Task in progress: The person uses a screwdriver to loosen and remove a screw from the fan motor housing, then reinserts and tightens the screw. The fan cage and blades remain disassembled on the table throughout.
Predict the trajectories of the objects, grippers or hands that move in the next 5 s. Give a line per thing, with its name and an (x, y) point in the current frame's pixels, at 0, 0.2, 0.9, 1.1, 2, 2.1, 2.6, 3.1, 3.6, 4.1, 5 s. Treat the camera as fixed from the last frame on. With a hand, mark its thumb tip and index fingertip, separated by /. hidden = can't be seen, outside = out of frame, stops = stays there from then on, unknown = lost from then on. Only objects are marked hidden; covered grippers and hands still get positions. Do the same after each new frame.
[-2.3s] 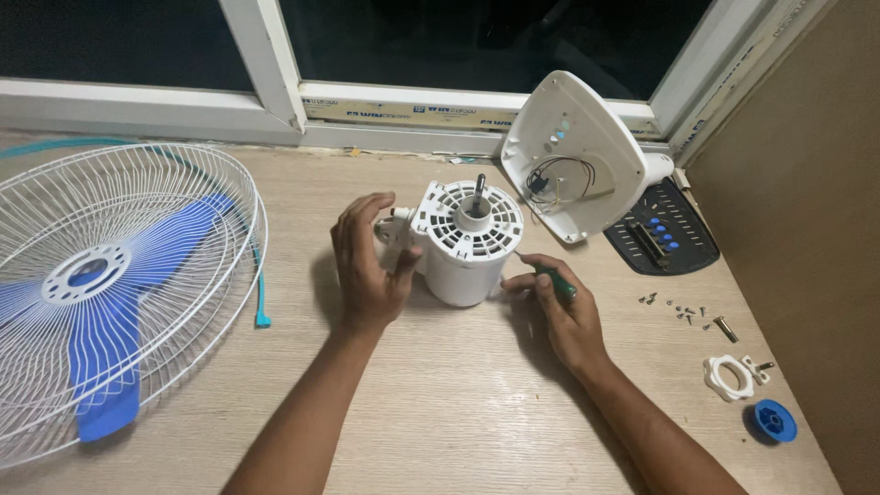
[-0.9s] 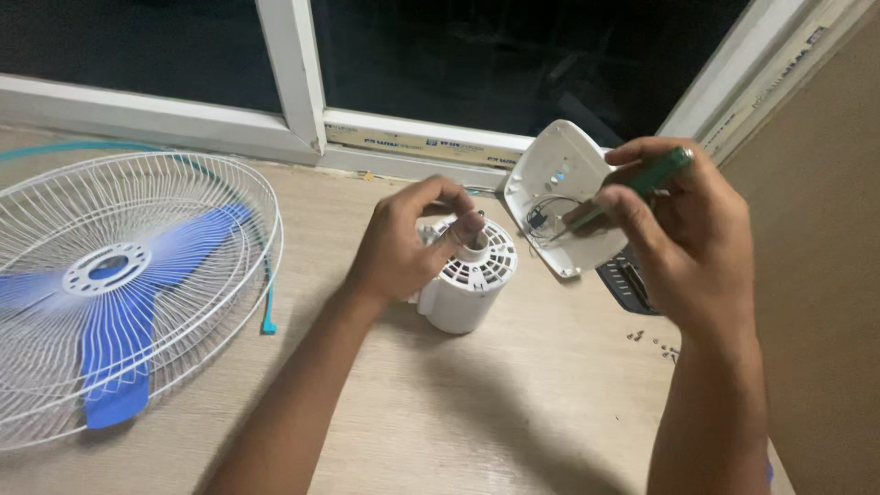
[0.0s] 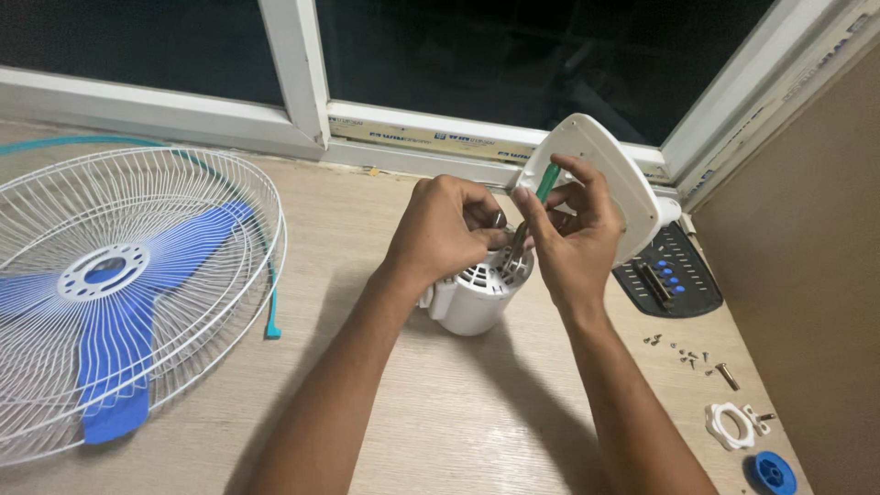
green-handled screwdriver: (536, 202) (535, 205) (525, 208) (533, 208) (518, 217) (513, 218) (501, 218) (502, 220) (507, 219) (515, 219) (515, 223)
left hand: (502, 241)/(501, 227) (514, 229)/(503, 223) (503, 185)/(506, 209) (486, 170)/(497, 210) (490, 174)/(495, 214) (491, 175)/(496, 214) (501, 183)/(496, 214) (491, 176)/(511, 194) (503, 231)/(510, 222) (501, 232)/(512, 223) (503, 240)/(512, 228)
right hand: (520, 194)/(552, 156) (519, 195)/(549, 163) (509, 198)/(548, 166) (514, 200)/(557, 170) (492, 216)/(539, 178) (488, 223)/(532, 181) (486, 223)/(509, 181) (478, 230)/(502, 174) (490, 221)/(510, 191) (510, 220)/(519, 191) (507, 221)/(524, 197)

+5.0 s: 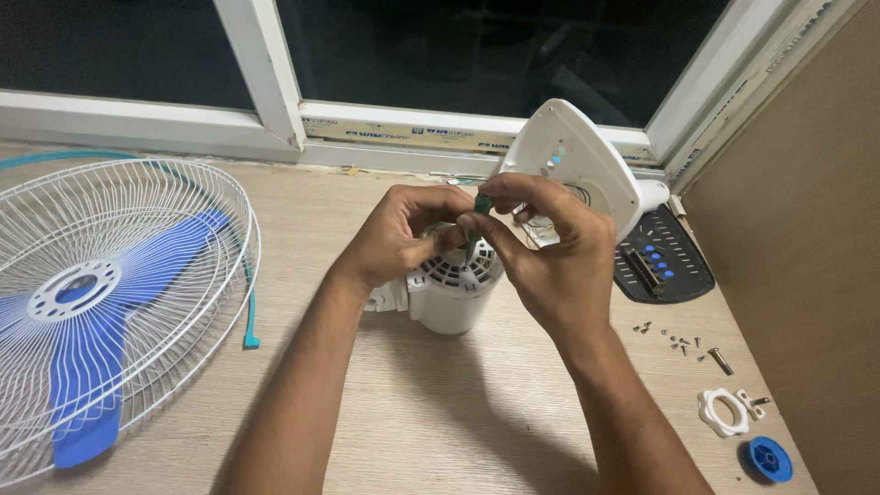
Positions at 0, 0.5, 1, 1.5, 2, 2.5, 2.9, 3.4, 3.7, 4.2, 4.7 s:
green-handled screwdriver: (477, 223) (482, 217) (484, 215) (500, 216) (506, 227) (523, 280) (522, 287) (522, 292) (520, 289) (565, 264) (519, 195)
left hand: (472, 240)/(480, 227) (472, 242)/(482, 229) (473, 233)/(482, 228) (472, 224)/(481, 209) (471, 221)/(477, 219) (471, 220)/(477, 218) (472, 222)/(477, 221) (470, 222)/(476, 219) (470, 224)/(477, 221) (473, 223)/(479, 217) (469, 227)/(471, 215)
right hand: (469, 221)/(484, 195) (474, 218)/(489, 191) (467, 217)/(488, 177) (494, 204)/(517, 160) (504, 214)/(526, 185) (534, 280)/(532, 268) (525, 294)/(530, 281) (523, 295)/(524, 281) (523, 289)/(527, 278) (579, 256)/(591, 239) (512, 203)/(519, 143)

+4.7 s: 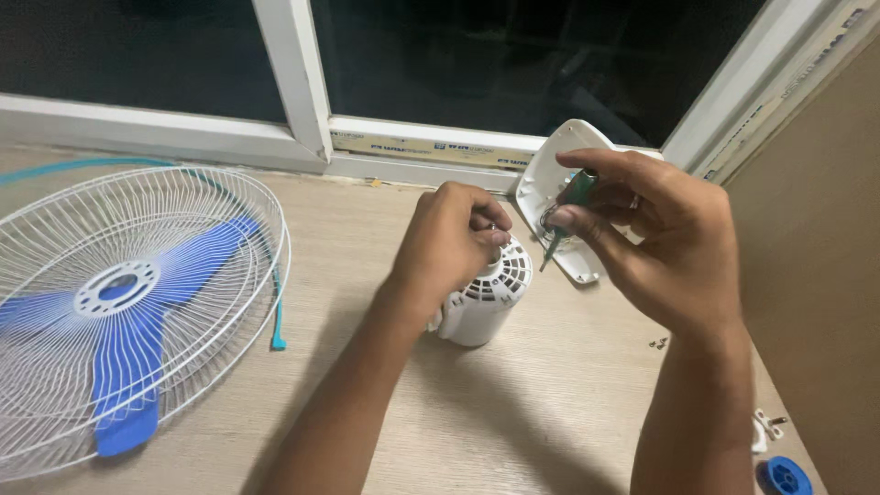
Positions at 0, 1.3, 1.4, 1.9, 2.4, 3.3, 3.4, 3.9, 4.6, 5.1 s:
white fan motor housing: (483, 292) (482, 288) (482, 288) (480, 300) (501, 330) (479, 277) (485, 274) (501, 256) (504, 263) (509, 256)
green-handled screwdriver: (568, 210) (524, 228) (522, 230) (532, 249) (584, 344) (562, 327) (571, 324) (612, 301) (544, 364) (554, 339)
left hand: (507, 239)/(509, 228) (508, 219)/(527, 215) (507, 219)/(526, 212) (518, 239)/(525, 226) (521, 374)/(492, 272) (497, 325)/(532, 299) (504, 329)/(532, 298) (512, 279)/(576, 265) (512, 310)/(457, 225) (510, 306)/(466, 227)
right hand: (561, 218)/(570, 163) (509, 233)/(520, 197) (509, 234)/(519, 199) (523, 249)/(542, 223) (588, 344)/(606, 348) (559, 320)/(553, 319) (568, 313)/(561, 313) (616, 286)/(605, 289) (547, 363)/(542, 349) (558, 344)/(552, 344)

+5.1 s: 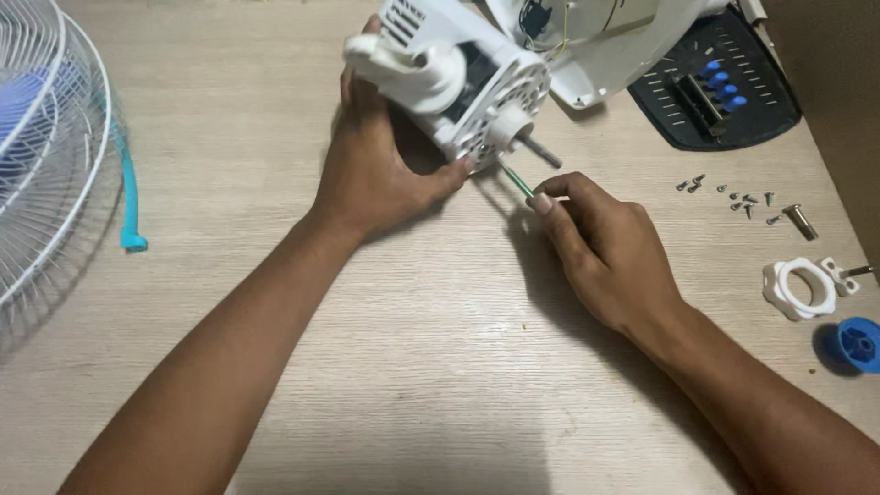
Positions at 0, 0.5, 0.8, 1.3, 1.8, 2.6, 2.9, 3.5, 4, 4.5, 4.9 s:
white fan motor housing: (461, 80) (464, 84) (461, 82) (462, 92) (450, 97) (463, 84) stops
green-handled screwdriver: (536, 202) (533, 202) (530, 198) (514, 211) (523, 217) (527, 189) (527, 186) (526, 186) (528, 181) stops
left hand: (472, 164)/(378, 31) (470, 175)/(385, 28) (470, 177)/(377, 24) (471, 189)/(374, 36) (470, 161)/(369, 38) (479, 171)/(405, 32) stops
right hand: (542, 207)/(536, 209) (535, 210)/(533, 210) (535, 208)/(534, 210) (518, 225)/(520, 215) (525, 227)/(522, 219) (529, 203)/(526, 188) (532, 198)/(520, 193) (529, 197)/(522, 190) (526, 188)/(529, 194) (537, 182)/(539, 190) (533, 184)/(535, 191)

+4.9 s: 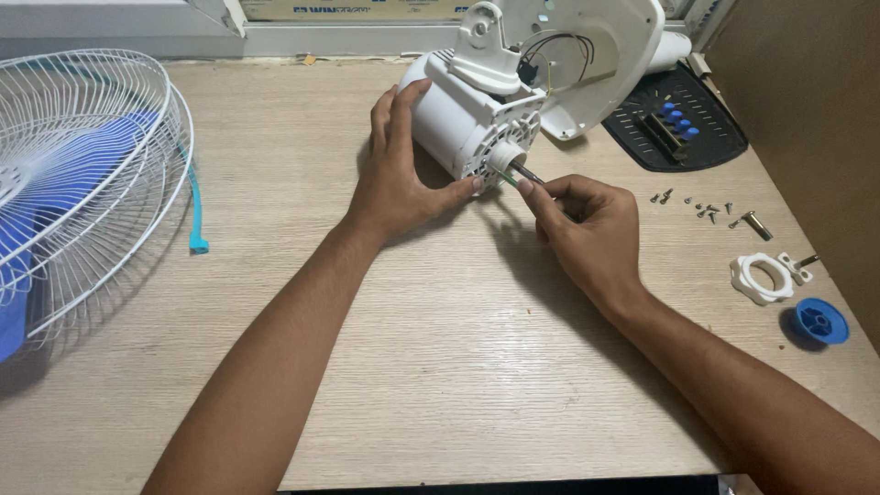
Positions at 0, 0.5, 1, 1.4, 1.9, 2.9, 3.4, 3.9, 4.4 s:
green-handled screwdriver: (523, 186) (541, 194) (534, 194) (531, 185) (525, 192) (524, 186) (530, 182) (521, 185) (542, 186)
right hand: (525, 191)/(527, 199) (519, 194)/(532, 183) (519, 197)/(531, 180) (515, 191)/(518, 175) (511, 198)/(515, 179) (515, 192)/(519, 175) (539, 202)/(511, 169) (516, 197)/(520, 178) (531, 204)/(503, 174)

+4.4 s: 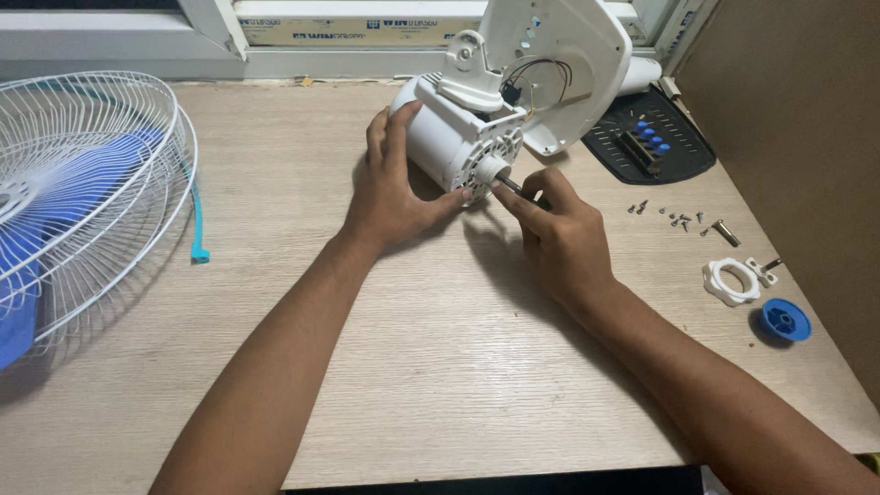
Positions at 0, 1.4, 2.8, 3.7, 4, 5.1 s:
green-handled screwdriver: (528, 197) (509, 198) (520, 208) (523, 213) (520, 208) (513, 208)
right hand: (518, 214)/(492, 186) (505, 215)/(505, 189) (504, 211)/(517, 202) (507, 216)/(500, 217) (509, 211)/(497, 216) (505, 220)/(502, 192)

